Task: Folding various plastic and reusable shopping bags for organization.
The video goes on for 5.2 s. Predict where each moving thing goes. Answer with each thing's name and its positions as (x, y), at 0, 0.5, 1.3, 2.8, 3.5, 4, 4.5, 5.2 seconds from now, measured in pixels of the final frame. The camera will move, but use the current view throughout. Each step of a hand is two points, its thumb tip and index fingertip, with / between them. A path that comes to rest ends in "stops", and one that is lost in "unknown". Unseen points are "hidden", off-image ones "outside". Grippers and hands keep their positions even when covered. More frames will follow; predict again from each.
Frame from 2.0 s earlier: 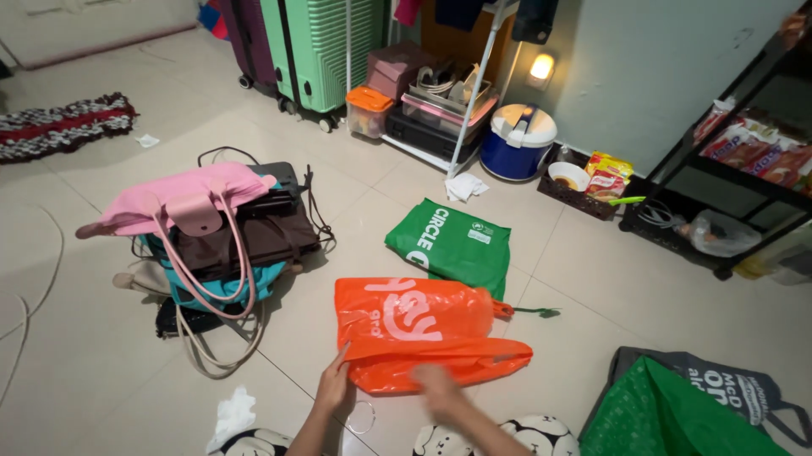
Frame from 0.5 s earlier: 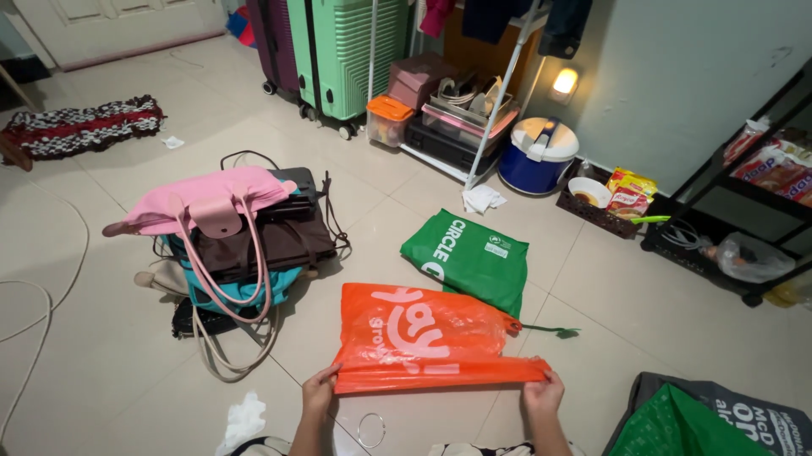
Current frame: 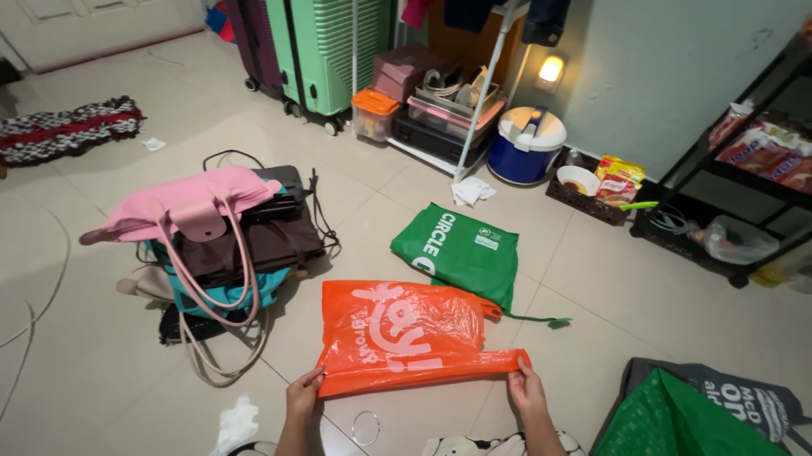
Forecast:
orange plastic shopping bag: (409, 337) (404, 342) (412, 345) (397, 345) (392, 344) (402, 339) (395, 339) (420, 342)
left hand: (323, 370)/(326, 361) (322, 375)/(324, 366) (323, 371)/(326, 360) (310, 385)/(317, 378) (302, 385)/(302, 372) (380, 349)/(381, 343) (493, 309)/(492, 310) (533, 309)/(534, 300)
right hand: (524, 353)/(520, 347) (517, 363)/(517, 359) (528, 363)/(527, 346) (510, 375)/(507, 375) (520, 366)/(515, 370) (509, 338)/(501, 335) (497, 340)/(500, 320) (525, 335)/(551, 311)

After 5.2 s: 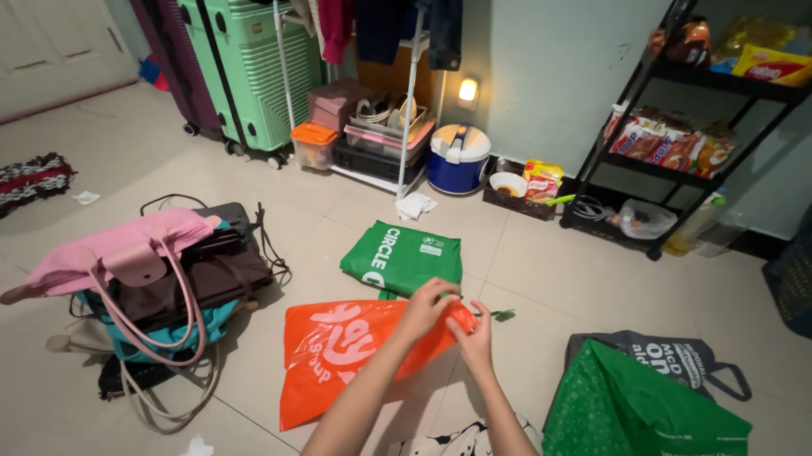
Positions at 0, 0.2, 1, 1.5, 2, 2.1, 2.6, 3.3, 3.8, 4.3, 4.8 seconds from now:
orange plastic shopping bag: (362, 348) (378, 358) (355, 370) (362, 380) (366, 383) (367, 384) (373, 392) (375, 388) (371, 373) (374, 377) (369, 381)
left hand: (453, 297)/(453, 289) (390, 306)/(389, 292) (270, 393)/(275, 405) (277, 389)/(277, 397) (282, 386)/(277, 403) (277, 387)/(277, 404) (287, 400)/(291, 382) (285, 383)/(267, 368) (361, 368)/(347, 338) (323, 344)/(293, 323) (280, 429)/(305, 401)
right hand: (453, 323)/(474, 298) (487, 326)/(514, 323) (371, 416)/(350, 407) (351, 408)/(347, 392) (376, 393)/(386, 372) (376, 389)/(391, 366) (341, 397)/(345, 376) (362, 390)/(364, 369) (345, 352)/(344, 341) (430, 319)/(450, 305) (455, 393)/(433, 379)

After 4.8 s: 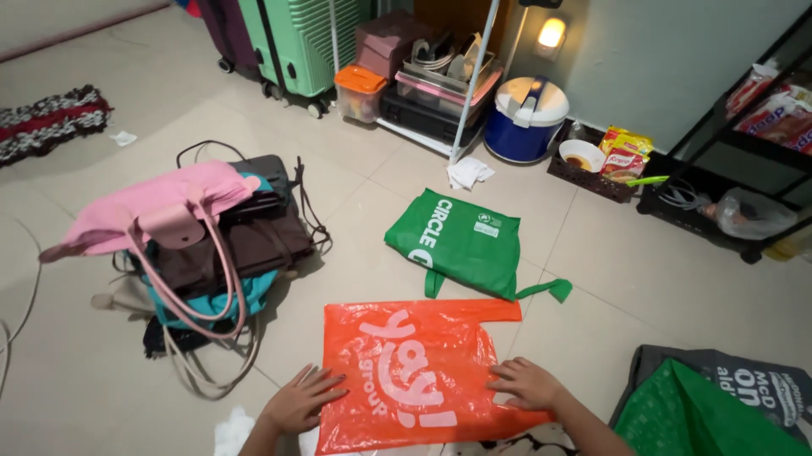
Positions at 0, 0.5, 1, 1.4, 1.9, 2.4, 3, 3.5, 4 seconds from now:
orange plastic shopping bag: (412, 372) (412, 353) (413, 359) (411, 360) (407, 358) (409, 355) (420, 359) (423, 362) (420, 355)
left hand: (320, 415)/(346, 389) (314, 364)/(328, 367) (322, 365)/(320, 369) (320, 364)/(317, 373) (324, 369)/(313, 353) (331, 396)/(350, 368) (329, 360)/(326, 358) (325, 355)/(322, 349) (374, 360)/(382, 344)
right hand: (509, 404)/(486, 386) (535, 350)/(526, 328) (471, 369)/(477, 367) (476, 352)/(484, 347) (421, 386)/(419, 350) (455, 363)/(444, 356) (474, 340)/(478, 337) (482, 348)/(484, 347) (476, 336)/(480, 324)

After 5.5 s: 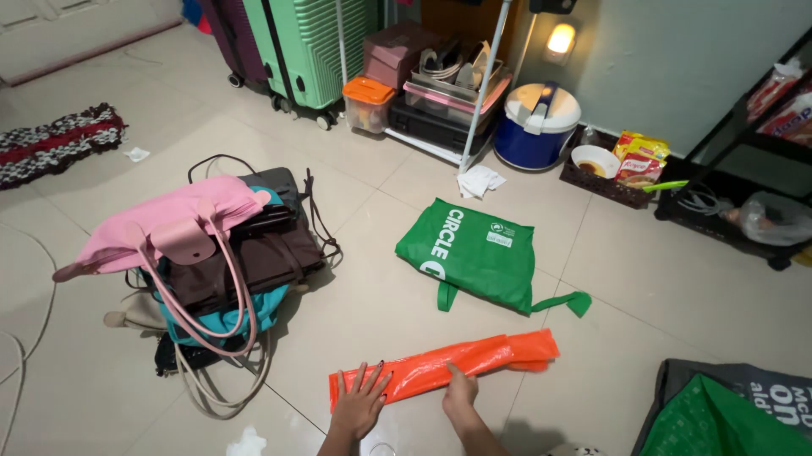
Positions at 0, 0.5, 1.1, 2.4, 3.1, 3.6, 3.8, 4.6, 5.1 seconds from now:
orange plastic shopping bag: (441, 367) (441, 370) (388, 381) (405, 407) (409, 399) (407, 399) (405, 397) (403, 370) (397, 394)
left hand: (388, 394)/(392, 367) (381, 388)/(381, 362) (348, 383)/(339, 356) (386, 420)/(401, 394) (391, 425)/(412, 403) (399, 432)/(415, 410) (400, 422)/(414, 404) (393, 369)/(388, 375) (385, 381)/(372, 380)
right hand: (449, 359)/(458, 363) (459, 369)/(473, 351) (445, 392)/(414, 375) (419, 433)/(402, 409) (428, 412)/(406, 399) (385, 377)/(382, 353) (417, 368)/(403, 346) (414, 369)/(417, 372) (408, 389)/(407, 385)

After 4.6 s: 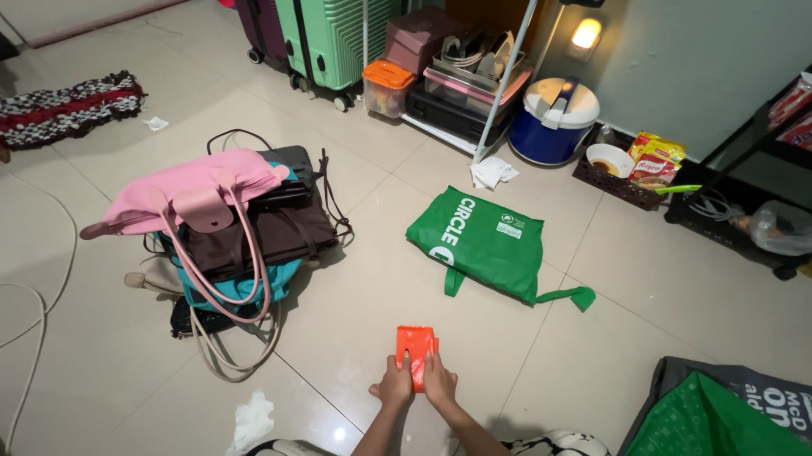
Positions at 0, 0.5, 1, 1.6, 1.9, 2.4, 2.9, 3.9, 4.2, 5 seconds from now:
orange plastic shopping bag: (416, 355) (409, 377) (436, 359) (651, 432) outside outside outside outside hidden hidden
left hand: (408, 352)/(401, 358) (399, 363)/(385, 362) (430, 339)/(427, 337) (666, 404)/(648, 390) outside outside outside outside unknown
right hand: (426, 354)/(428, 358) (420, 373)/(419, 370) (453, 330)/(442, 326) (708, 417)/(684, 404) outside unknown

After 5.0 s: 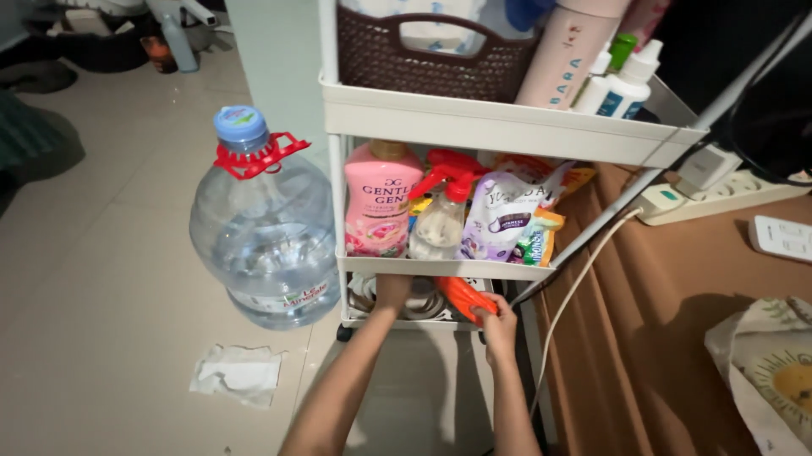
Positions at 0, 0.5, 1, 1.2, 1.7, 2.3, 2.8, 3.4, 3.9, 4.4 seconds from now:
orange plastic shopping bag: (466, 298) (459, 289) (439, 296) (429, 298) (435, 300) (442, 302) (442, 302) hidden hidden hidden
left hand: (415, 271)/(412, 269) (422, 312)/(422, 291) (420, 326)/(422, 317) (419, 322)/(426, 308) (417, 322)/(421, 308) (296, 396)/(298, 389) outside unknown
right hand: (479, 308)/(482, 294) (471, 298)/(487, 287) (457, 302)/(459, 292) (448, 297)/(448, 286) (419, 300)/(415, 286) (374, 356)/(370, 352) outside unknown

